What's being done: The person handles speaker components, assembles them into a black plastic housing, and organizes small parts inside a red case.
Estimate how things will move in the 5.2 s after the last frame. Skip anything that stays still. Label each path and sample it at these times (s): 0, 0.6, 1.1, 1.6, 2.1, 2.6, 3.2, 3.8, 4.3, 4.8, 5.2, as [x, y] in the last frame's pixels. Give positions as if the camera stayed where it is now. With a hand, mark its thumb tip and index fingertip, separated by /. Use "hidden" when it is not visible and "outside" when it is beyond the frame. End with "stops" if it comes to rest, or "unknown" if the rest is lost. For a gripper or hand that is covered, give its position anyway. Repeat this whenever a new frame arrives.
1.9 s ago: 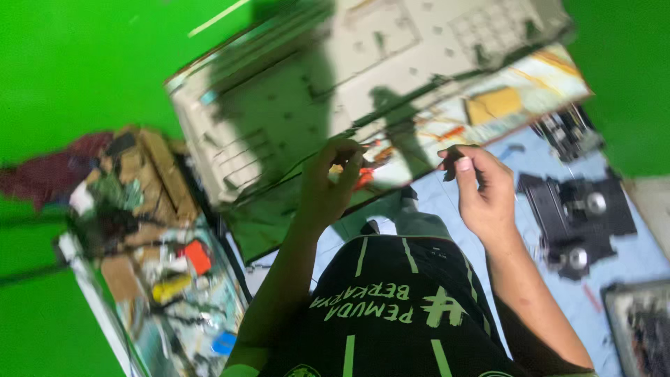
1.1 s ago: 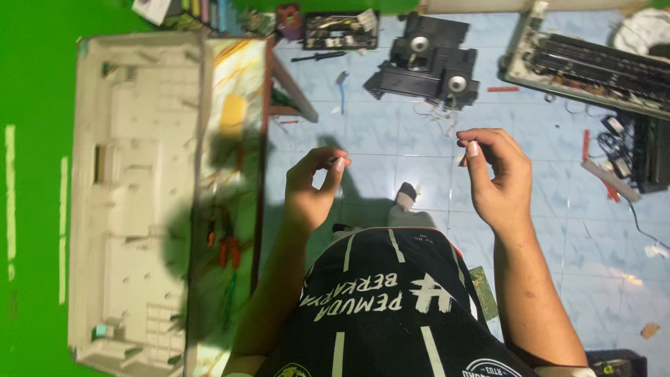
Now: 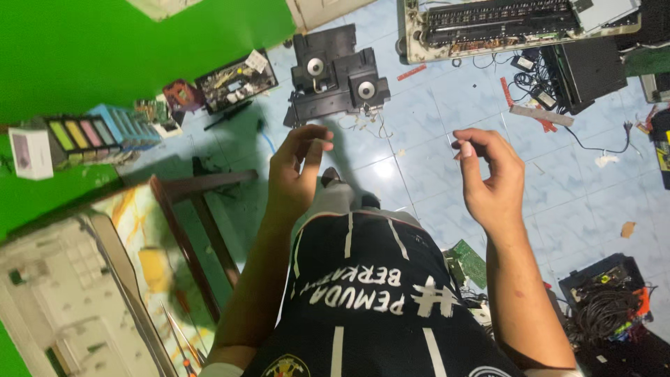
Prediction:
black plastic speaker housing: [343, 94] [343, 94] [343, 94] [343, 94] [343, 94] [343, 94] [355, 98] [354, 85] [363, 73] [341, 57] [327, 35]
round speaker with white cone: [365, 90] [365, 90] [365, 90] [365, 90] [365, 90] [365, 90] [376, 89] [375, 75] [392, 67] [406, 57] [396, 15]
left hand: [320, 144]/[325, 133] [337, 62]/[340, 53] [375, 33]/[374, 25] [375, 62]/[375, 60] [353, 80]/[350, 81] [364, 87]/[353, 90] [373, 93]/[360, 95] [368, 81]/[356, 80] [380, 66]/[361, 56] [393, 68]/[358, 43] [312, 85]/[309, 98]
right hand: [465, 145]/[459, 135] [461, 51]/[454, 44] [457, 11]/[451, 5] [423, 50]/[420, 45] [400, 89]/[400, 83] [385, 95]/[390, 87] [395, 87]/[400, 90] [400, 68]/[400, 73] [449, 55]/[426, 67] [477, 7]/[448, 27] outside

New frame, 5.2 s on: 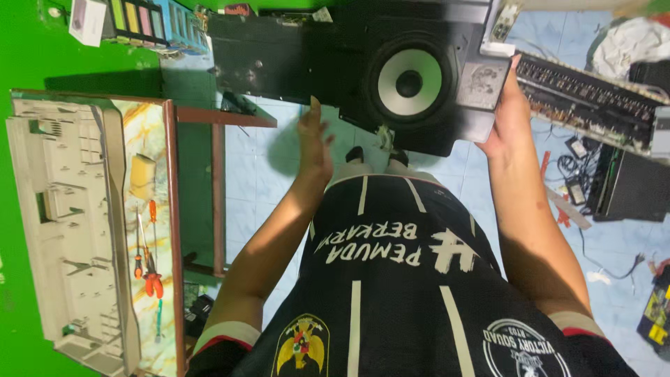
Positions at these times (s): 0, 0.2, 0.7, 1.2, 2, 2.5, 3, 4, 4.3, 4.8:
black plastic speaker housing: [361, 58] [352, 65] [333, 79] [313, 85] [309, 95] [314, 103] [311, 109] [182, 170] [156, 203] [115, 244]
round speaker with white cone: [408, 82] [401, 82] [386, 75] [363, 72] [352, 96] [362, 108] [359, 119] [217, 176] [186, 203] [109, 230]
left hand: [315, 105]/[317, 108] [327, 90]/[351, 80] [315, 92]/[333, 80] [292, 100]/[310, 83] [283, 111]/[301, 94] [291, 118]/[312, 104] [291, 124]/[310, 108] [184, 191]/[201, 169] [164, 219]/[181, 198] [127, 268]/[133, 247]
right hand: [517, 60]/[478, 60] [500, 57]/[467, 57] [398, 111]/[416, 67] [352, 129]/[350, 106] [356, 97]/[359, 53] [379, 73]/[376, 68] [361, 91]/[351, 64] [182, 184]/[164, 173] [124, 214]/[127, 205] [92, 219]/[58, 201]

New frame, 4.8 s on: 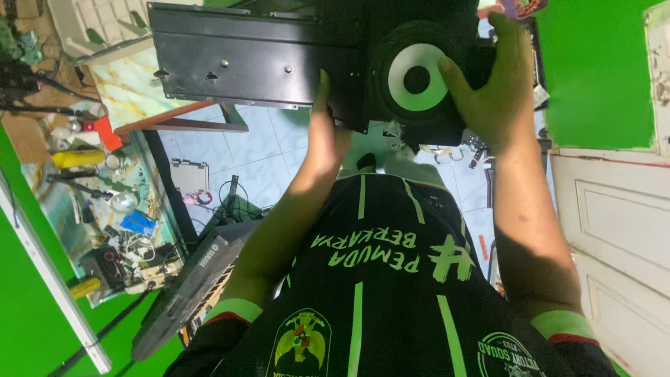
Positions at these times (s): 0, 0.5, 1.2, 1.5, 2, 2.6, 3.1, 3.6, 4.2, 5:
black plastic speaker housing: [358, 54] outside outside outside outside outside outside outside outside outside
round speaker with white cone: [418, 78] [404, 14] outside outside outside outside outside outside outside outside
left hand: [323, 78]/[344, 66] [307, 31]/[327, 19] outside outside outside outside outside outside outside outside
right hand: [446, 63]/[485, 18] [475, 6]/outside outside outside outside outside outside outside outside outside

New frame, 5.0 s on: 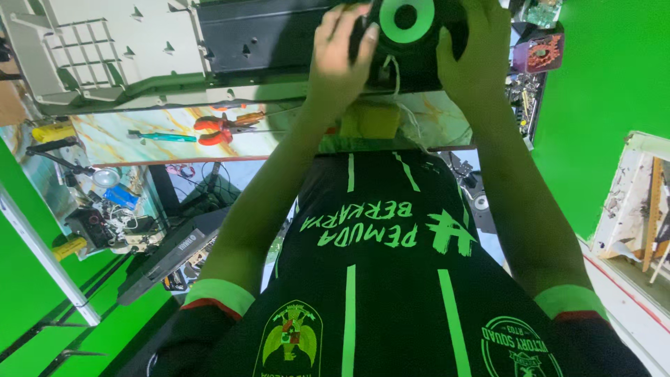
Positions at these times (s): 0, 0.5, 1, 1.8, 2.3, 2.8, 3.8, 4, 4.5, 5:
round speaker with white cone: [406, 17] [406, 18] [411, 22] [379, 84] [386, 127] [397, 183] [518, 315] [496, 297] [485, 269] [488, 282]
left hand: [371, 38]/[358, 12] [393, 18]/[367, 16] [385, 18]/[372, 8] [349, 79]/[338, 80] [362, 128]/[355, 113] [375, 171]/[373, 160] [534, 316]/[558, 294] [515, 285]/[513, 277] [514, 265]/[513, 255] [513, 280]/[503, 276]
right hand: [449, 33]/outside [438, 16]/[457, 5] [455, 8]/outside [399, 106]/[413, 42] [400, 150]/[416, 100] [428, 188]/[422, 159] [538, 334]/[532, 302] [518, 334]/[507, 298] [453, 293]/[468, 291] [475, 319]/[479, 317]

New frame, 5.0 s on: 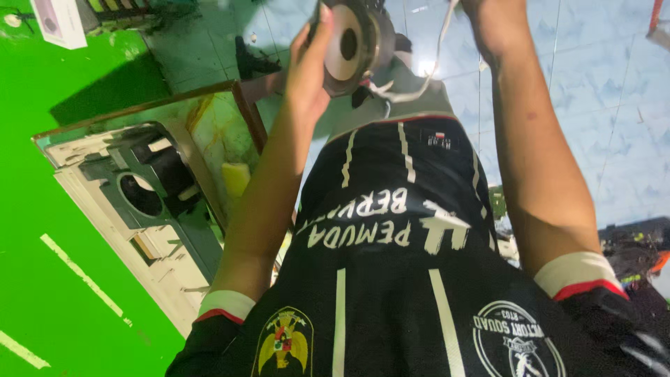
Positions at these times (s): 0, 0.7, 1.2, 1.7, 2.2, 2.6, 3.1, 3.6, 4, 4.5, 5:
round speaker with white cone: [349, 44] outside outside outside outside outside outside outside outside outside [490, 3]
left hand: [322, 18]/[341, 18] outside outside outside outside outside outside outside outside outside outside
right hand: [467, 4]/outside outside outside outside outside outside outside outside outside outside outside

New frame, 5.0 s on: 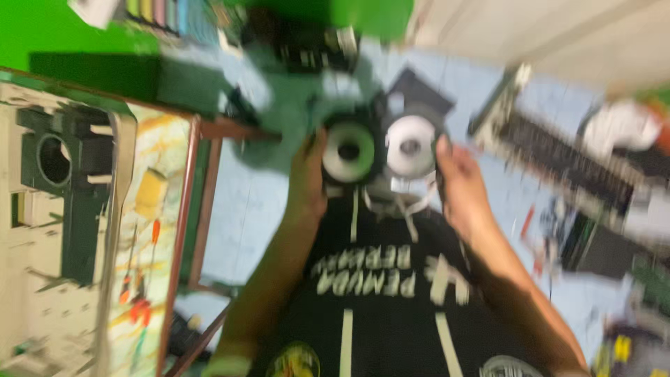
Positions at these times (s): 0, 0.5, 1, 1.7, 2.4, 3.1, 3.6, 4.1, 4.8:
round speaker with white cone: [348, 152] [296, 210] [214, 320] outside outside outside outside outside outside
round speaker with white cone: [410, 146] [352, 165] [248, 252] [188, 345] [142, 365] outside [132, 370] [146, 363] [142, 365]
left hand: [320, 128]/[329, 121] [258, 216]/[268, 199] [182, 345]/[196, 316] outside outside outside outside outside outside
right hand: [444, 143]/[432, 144] [363, 168]/[354, 161] [243, 263]/[239, 262] [168, 359]/[168, 356] outside/[118, 375] outside outside [129, 373]/[137, 372] [124, 375]/[129, 369]

